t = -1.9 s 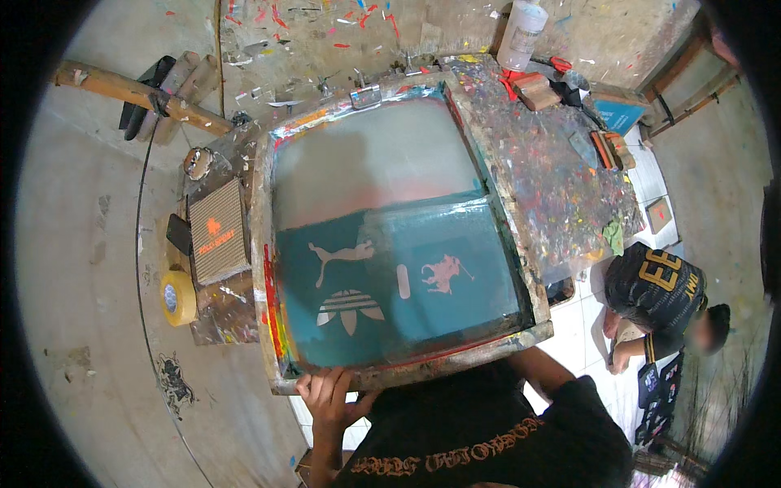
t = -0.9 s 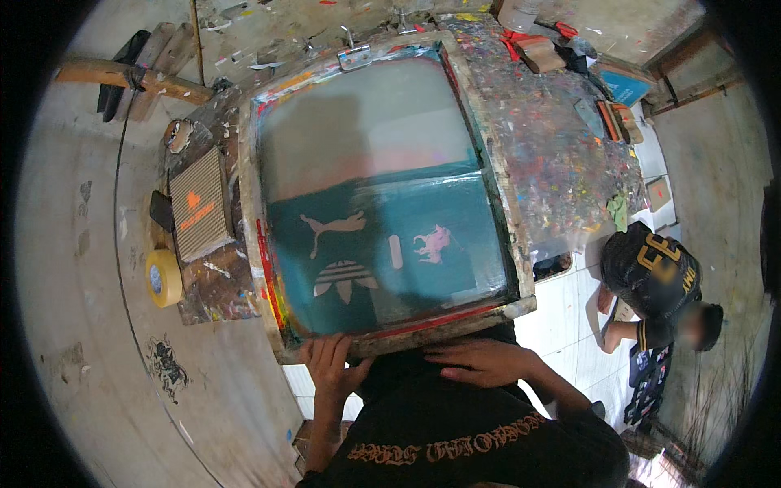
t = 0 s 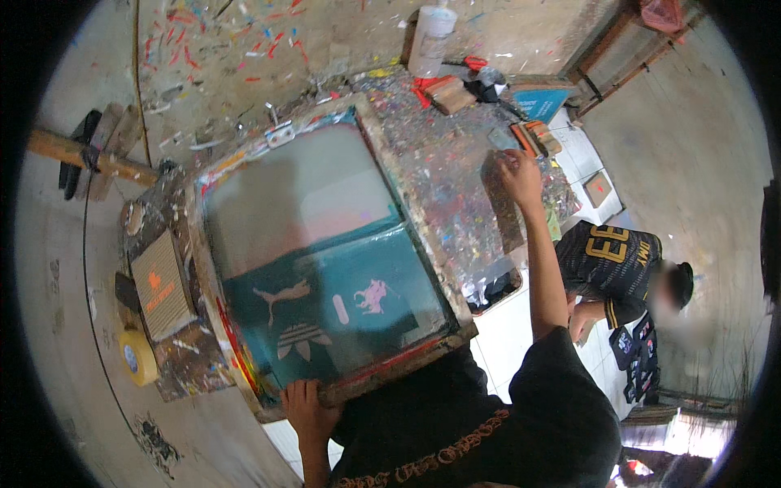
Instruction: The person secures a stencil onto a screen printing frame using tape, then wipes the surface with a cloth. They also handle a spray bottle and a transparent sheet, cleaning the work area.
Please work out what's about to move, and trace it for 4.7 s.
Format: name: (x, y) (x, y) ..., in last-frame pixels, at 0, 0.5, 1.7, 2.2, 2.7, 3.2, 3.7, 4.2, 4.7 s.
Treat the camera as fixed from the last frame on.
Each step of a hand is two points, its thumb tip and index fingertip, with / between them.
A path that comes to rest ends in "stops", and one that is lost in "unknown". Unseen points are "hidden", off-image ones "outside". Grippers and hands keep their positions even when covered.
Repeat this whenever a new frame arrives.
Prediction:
small green rag: (553, 223) hidden (545, 222) (545, 224) (548, 227) (549, 227) (541, 236) stops
right hand: (500, 161)/(505, 153) (491, 131)/(502, 137) (545, 214)/(552, 217) (548, 210)/(547, 225) (548, 210)/(546, 225) (546, 209)/(550, 219) (477, 234)/(481, 198) (466, 239)/(469, 200) (461, 240)/(465, 200)

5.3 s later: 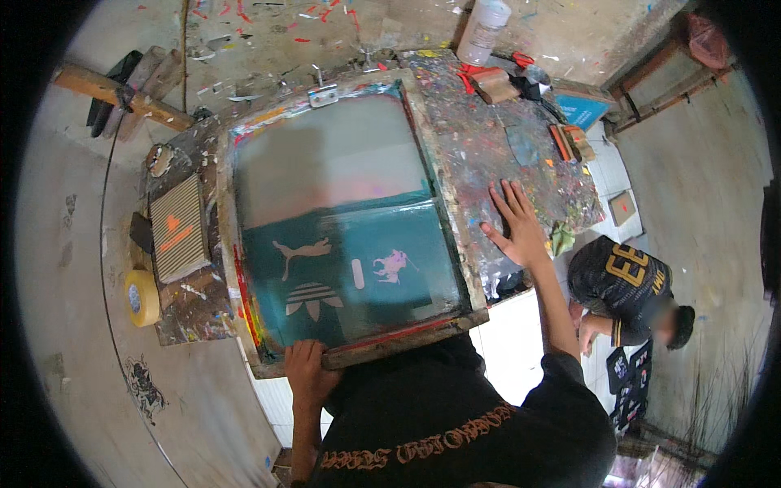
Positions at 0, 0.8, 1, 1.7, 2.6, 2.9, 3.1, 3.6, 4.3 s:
left hand: (340, 362)/(324, 351) (338, 362)/(325, 351) (337, 363)/(324, 353) (338, 363)/(326, 352) (335, 363)/(325, 353) (338, 362)/(325, 353) (344, 364)/(324, 352) (509, 199)/(500, 178) (516, 169)/(505, 137)

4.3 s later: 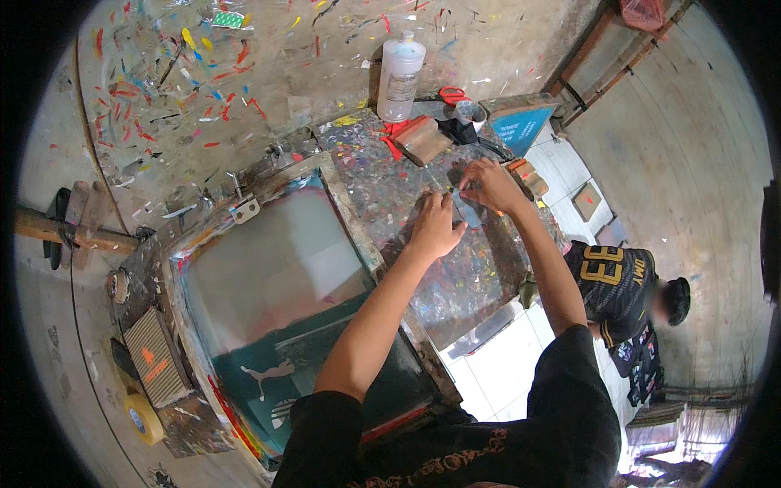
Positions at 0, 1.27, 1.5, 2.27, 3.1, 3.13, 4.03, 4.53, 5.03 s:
small blue-gray plastic scraper: (467, 210) (495, 259) (496, 225) (481, 202) (482, 205) (482, 206) (481, 198) stops
left hand: (465, 226)/(447, 193) (472, 237)/(463, 198) (475, 237)/(465, 197) (475, 237)/(465, 200) (477, 237)/(466, 201) (477, 237)/(465, 201) (475, 238)/(465, 199) (485, 267)/(490, 243) (492, 286)/(505, 268)
right hand: (465, 197)/(465, 187) (510, 246)/(508, 239) (503, 217)/(498, 212) (472, 192)/(470, 187) (471, 191)/(468, 187) (471, 191)/(468, 187) (469, 192)/(473, 184) (519, 275)/(521, 261) (525, 288)/(522, 275)

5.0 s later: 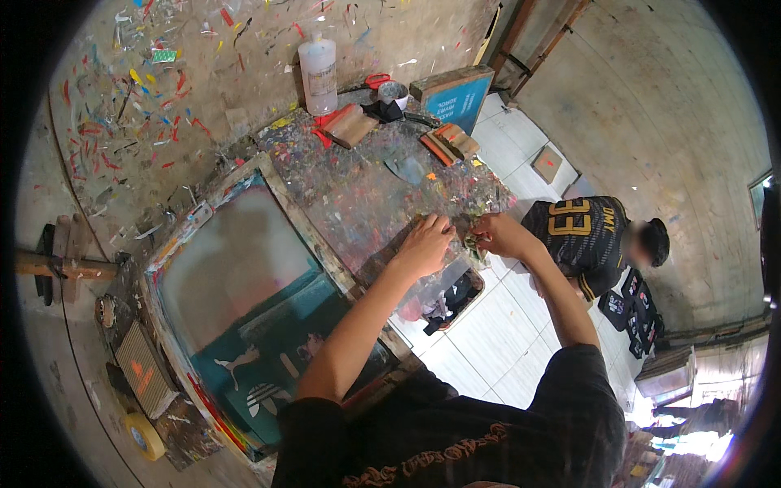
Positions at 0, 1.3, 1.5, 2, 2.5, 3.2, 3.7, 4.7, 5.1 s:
left hand: (442, 250)/(451, 230) (453, 255)/(460, 234) (454, 256)/(459, 236) (453, 255)/(457, 235) (453, 255)/(457, 238) (451, 254)/(454, 238) (448, 255)/(455, 239) (369, 412)/(347, 377) (314, 444)/(292, 433)
right hand: (477, 247)/(472, 235) (485, 229)/(490, 229) (475, 232)/(488, 229) (471, 232)/(478, 229) (471, 232)/(480, 230) (467, 232)/(471, 230) (469, 235)/(471, 229) (498, 212)/(520, 217) (392, 292)/(400, 296)

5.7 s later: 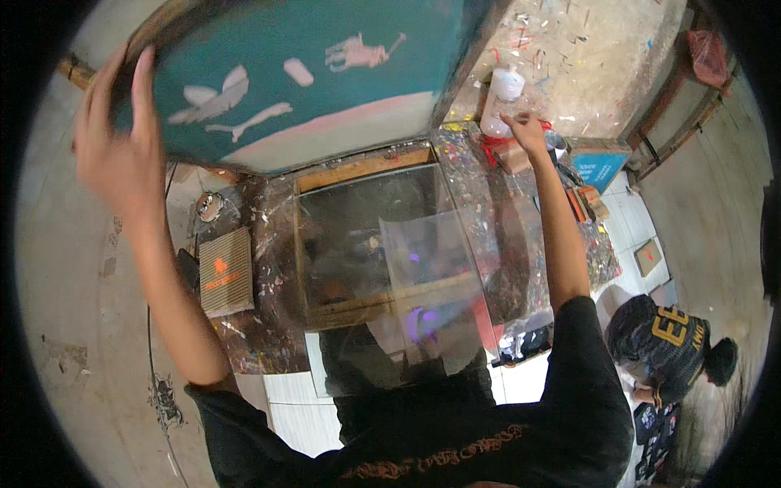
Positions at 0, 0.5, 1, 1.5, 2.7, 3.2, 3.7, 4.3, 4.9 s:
wooden screen printing frame with teal stencil: (311, 85) (308, 57) stops
translucent white plastic bottle: (502, 102) (496, 102) (515, 122) (507, 291) (482, 283) (472, 272) (504, 171) (464, 113) (466, 116)
left hand: (149, 69)/(129, 47) outside outside (410, 350)/(390, 288) (398, 366)/(374, 296) (397, 365)/(374, 297) (395, 368)/(372, 298) (388, 369)/(365, 303) (388, 369)/(365, 300)
right hand: (499, 116)/(519, 116) (484, 91)/(518, 90) (510, 112)/(534, 100) (502, 316)/(509, 262) (474, 303)/(476, 261) (464, 292)/(464, 251) (497, 165)/(519, 134) (443, 106)/(478, 95) (553, 146)/(554, 145)

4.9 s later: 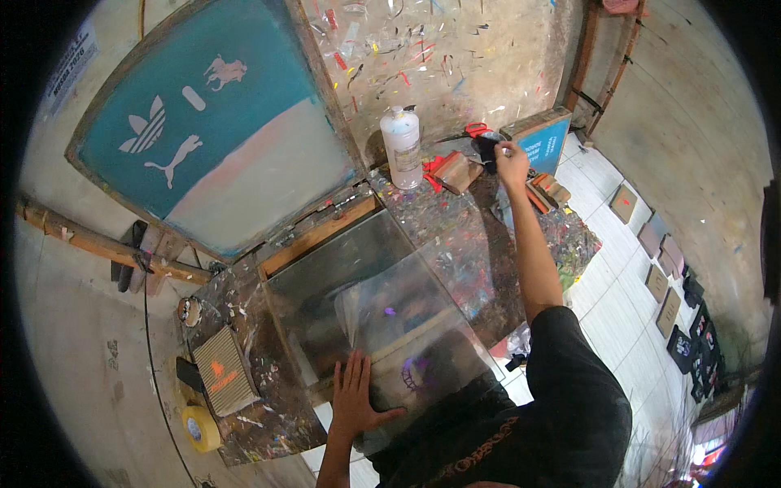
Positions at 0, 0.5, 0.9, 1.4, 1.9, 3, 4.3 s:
black cloth: (489, 151) (423, 274) (413, 286) (431, 298) (439, 307) (443, 305) (441, 299)
right hand: (499, 145)/(500, 143) (424, 243)/(422, 234) (394, 307)/(376, 304) (416, 308)/(396, 298) (424, 321)/(406, 306) (413, 328)/(403, 305) (407, 326)/(398, 303)

